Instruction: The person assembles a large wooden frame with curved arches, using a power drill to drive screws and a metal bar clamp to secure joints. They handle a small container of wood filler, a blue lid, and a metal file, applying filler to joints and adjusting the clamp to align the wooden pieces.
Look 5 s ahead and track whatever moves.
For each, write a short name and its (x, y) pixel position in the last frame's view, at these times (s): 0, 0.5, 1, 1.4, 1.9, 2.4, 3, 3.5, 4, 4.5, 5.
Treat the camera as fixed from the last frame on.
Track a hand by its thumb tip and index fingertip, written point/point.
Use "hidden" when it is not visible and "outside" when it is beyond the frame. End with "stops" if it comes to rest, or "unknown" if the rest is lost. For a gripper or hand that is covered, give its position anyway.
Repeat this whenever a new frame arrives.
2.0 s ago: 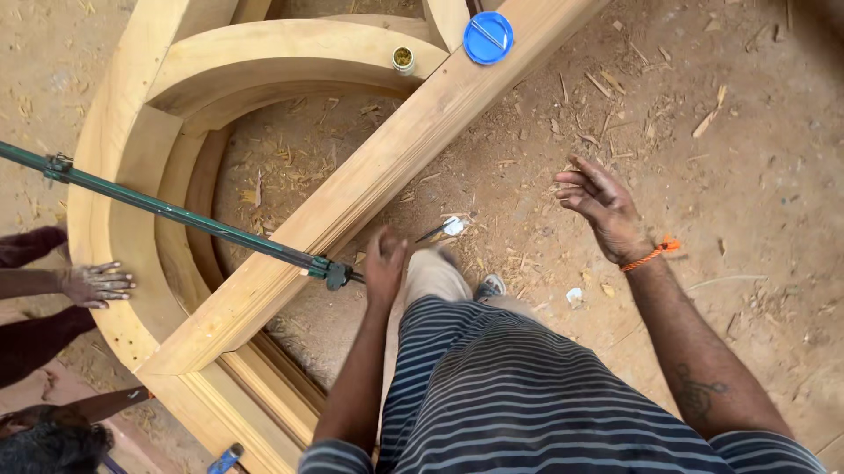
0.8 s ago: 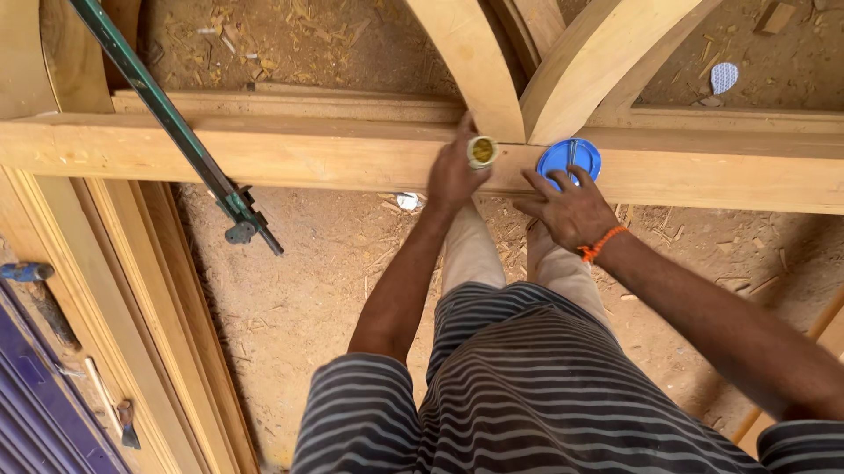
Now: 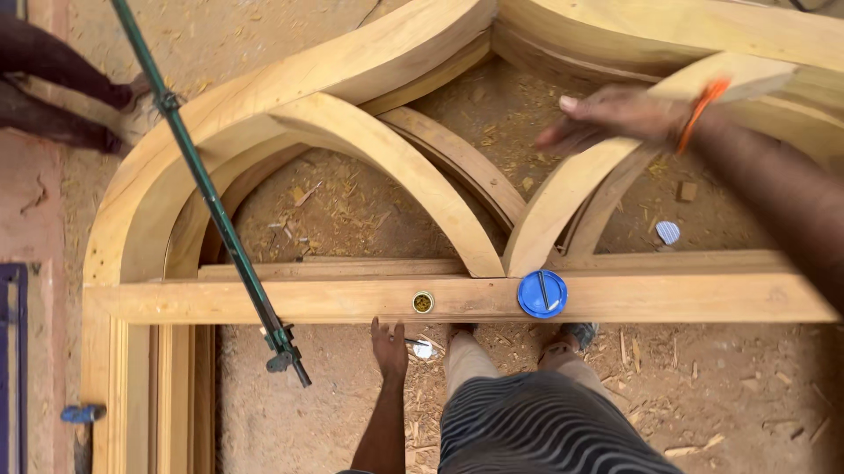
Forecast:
dark metal file: (415, 342) (415, 342) (415, 342) (415, 342) (415, 342) (415, 342) (415, 342) (415, 342) (429, 330) (442, 319) (454, 308)
left hand: (402, 316)/(373, 309) (413, 331)/(391, 327) (502, 285)/(488, 272) (493, 317)/(482, 308) (469, 326)/(461, 346) (359, 392)/(362, 387) (237, 300)/(227, 284) (385, 219)/(380, 205) (403, 234)/(405, 215) (406, 223)/(408, 204) (441, 232)/(438, 210)
right hand: (565, 105)/(544, 141) (606, 211)/(596, 206) (745, 310)/(740, 303) (728, 242)/(725, 261) (718, 290)/(711, 299) (550, 278)/(565, 293) (363, 311)/(373, 314) (438, 319)/(443, 313) (392, 316)/(395, 316) (391, 312)/(396, 311) (452, 302)/(458, 298)

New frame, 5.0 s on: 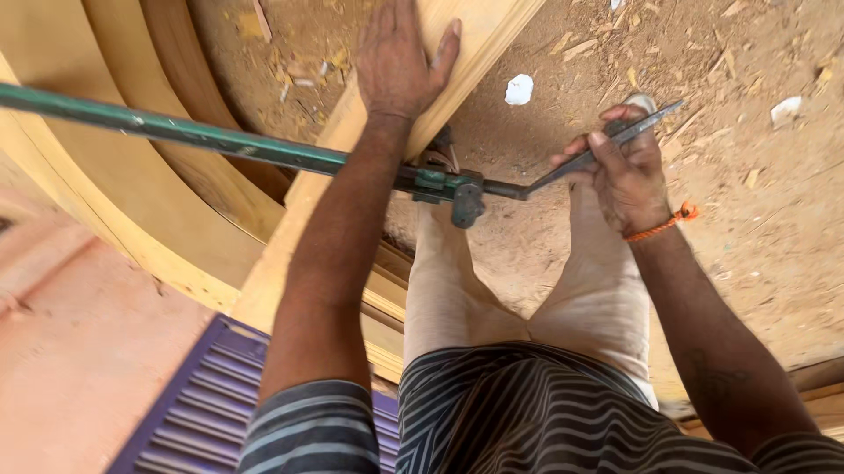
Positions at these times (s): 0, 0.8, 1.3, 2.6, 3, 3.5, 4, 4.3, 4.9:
green metal bar clamp: (211, 137) (210, 143) (197, 140) (188, 194) (174, 189) (183, 200) (159, 167) (149, 206) (59, 231)
dark metal file: (607, 146) (585, 96) (593, 91) (574, 136) (537, 256) (513, 235) (553, 187) (526, 234) (513, 203)
left hand: (453, 30)/outside (468, 184)/(508, 151) (481, 198)/(509, 153) (417, 225)/(434, 207) (408, 203)/(414, 187) (400, 209)/(412, 194) (382, 214)/(400, 197) (379, 249)/(377, 238) (349, 268)/(351, 253)
right hand: (593, 135)/(601, 114) (597, 80)/(595, 81) (615, 76)/(616, 73) (563, 138)/(555, 154) (529, 289)/(510, 270) (496, 261)/(505, 259) (518, 212)/(516, 206) (487, 245)/(481, 242) (468, 240)/(470, 249)

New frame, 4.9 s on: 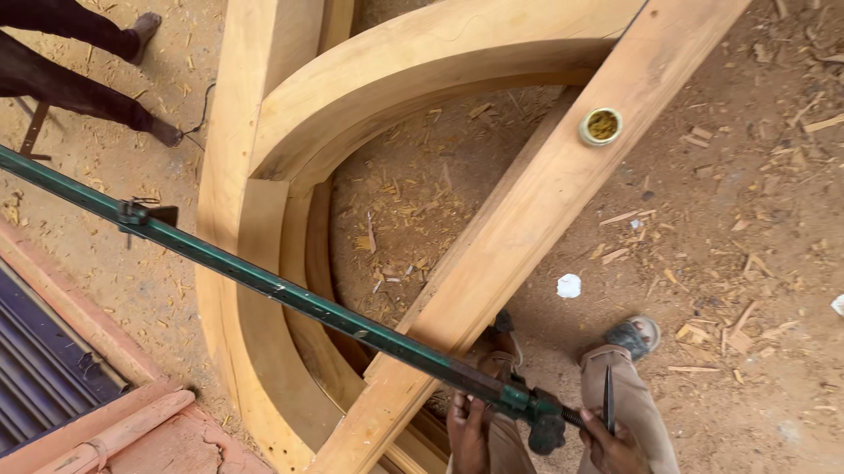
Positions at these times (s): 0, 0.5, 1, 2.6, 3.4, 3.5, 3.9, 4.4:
green metal bar clamp: (277, 288) (560, 20) (643, 47) (578, 84) (574, 158) (581, 165) (598, 173) (491, 113)
dark metal file: (609, 411) outside outside hidden (656, 146) (649, 145) (619, 142) (624, 126)
small wooden block: hidden (557, 256) (510, 131) (460, 156) stops
left hand: (479, 394)/(479, 384) (649, 220)/(641, 210) (579, 66)/(558, 67) outside (784, 270)/(793, 254) (761, 263)/(775, 248) (765, 277)/(783, 270) (788, 268)/(794, 251)
right hand: (585, 411)/(586, 424) outside outside unknown

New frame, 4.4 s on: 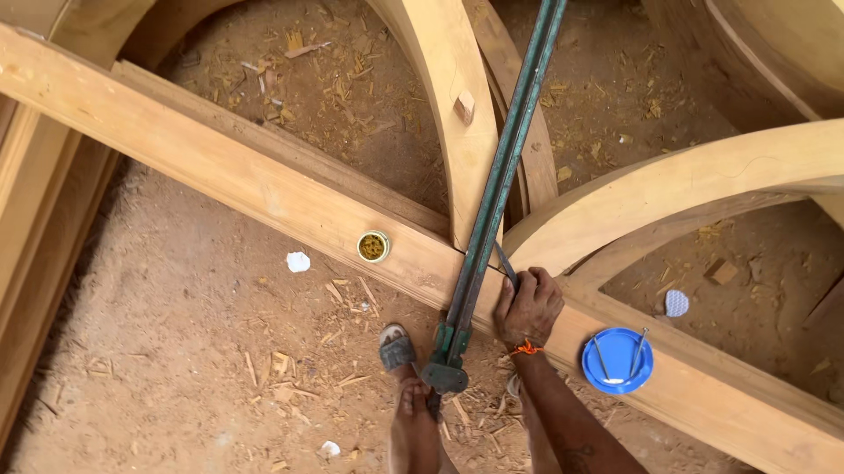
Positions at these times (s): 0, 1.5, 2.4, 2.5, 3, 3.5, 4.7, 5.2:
green metal bar clamp: (510, 145) (499, 203) (465, 302) (465, 282) (452, 235) (513, 311) (471, 341) (464, 335)
dark metal file: (509, 270) (544, 262) (505, 247) (501, 246) (474, 258) hidden (528, 348) (528, 348)
small wooden block: (464, 107) (464, 107) hidden hidden hidden (555, 174) (441, 338) (438, 334)
left hand: (416, 392)/(429, 390) (465, 413)/(465, 398) (455, 416)/(444, 407) (457, 410)/(450, 400) (426, 429)/(420, 417) (409, 346)/(419, 335) (445, 346)/(439, 335) (445, 341)/(446, 339)
right hand: (509, 280)/(520, 273) (533, 274)/(541, 275) (483, 238)/(497, 246) (494, 249)/(501, 245) (478, 251)/(483, 253) (502, 207)/(511, 211) (461, 420)/(450, 420) (451, 440)/(453, 430)

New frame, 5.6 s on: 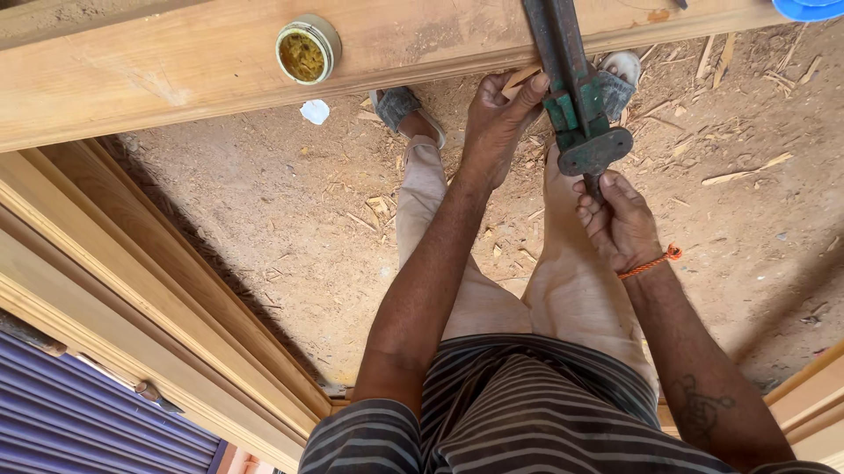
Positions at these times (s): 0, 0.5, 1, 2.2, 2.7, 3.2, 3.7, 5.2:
green metal bar clamp: (561, 53) (569, 49) (570, 50) (563, 37) (551, 4) outside outside outside
dark metal file: (682, 4) (682, 4) (682, 4) (682, 4) (682, 4) (682, 4) (682, 4) outside
small wooden block: (522, 79) (530, 67) (532, 71) (539, 55) (535, 59) (540, 56) (555, 44) (525, 106)
left hand: (540, 81)/(524, 72) (540, 83)/(523, 68) (539, 81)/(533, 77) (523, 67)/(519, 78) (512, 48)/(561, 40) (602, 37)/(529, 54) (617, 35)/(552, 40) (571, 108)/(542, 98)
right hand: (611, 178)/(605, 172) (597, 182)/(617, 165) (620, 162)/(594, 172) (569, 174)/(556, 166) (563, 167)/(563, 145) (572, 163)/(580, 146) (581, 146)/(600, 121) (688, 40)/(694, 17)

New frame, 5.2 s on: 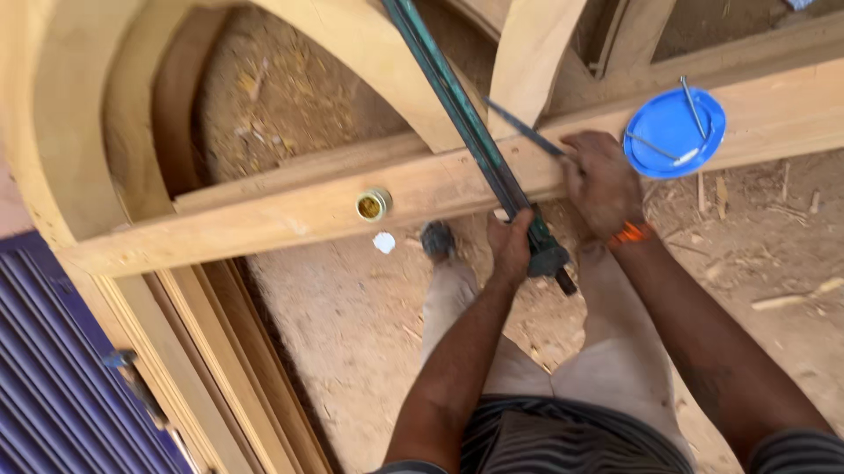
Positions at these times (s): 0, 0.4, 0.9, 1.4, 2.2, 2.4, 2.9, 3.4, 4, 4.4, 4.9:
green metal bar clamp: (448, 99) (446, 76) (416, 28) (436, 60) (362, 15) (365, 16) (395, 20) (423, 62) (427, 60) (426, 69) (444, 77)
dark metal file: (534, 136) (720, 253) (685, 288) (669, 241) (558, 312) (589, 323) (617, 246) (567, 300) (640, 241) (582, 236) (566, 307)
small wooden block: (501, 215) (511, 194) (509, 177) (505, 195) (504, 202) (502, 200) (512, 204) (503, 186) (516, 205) (508, 200) (513, 196)
left hand: (531, 213)/(516, 208) (539, 188)/(519, 183) (544, 167)/(518, 177) (526, 188)/(531, 192) (535, 193)/(516, 201) (535, 193)/(515, 201) (546, 199)/(519, 206) (538, 182)/(519, 189) (553, 195)/(550, 204) (544, 190)/(544, 191) (552, 188)/(528, 199)
right hand: (569, 170)/(569, 157) (657, 237)/(674, 227) (640, 258)/(649, 263) (631, 223)/(688, 205) (533, 315)/(548, 300) (548, 326)/(564, 309) (628, 207)/(624, 206) (527, 323)/(550, 305) (674, 199)/(664, 193) (594, 209)/(576, 208) (522, 327)/(546, 312)

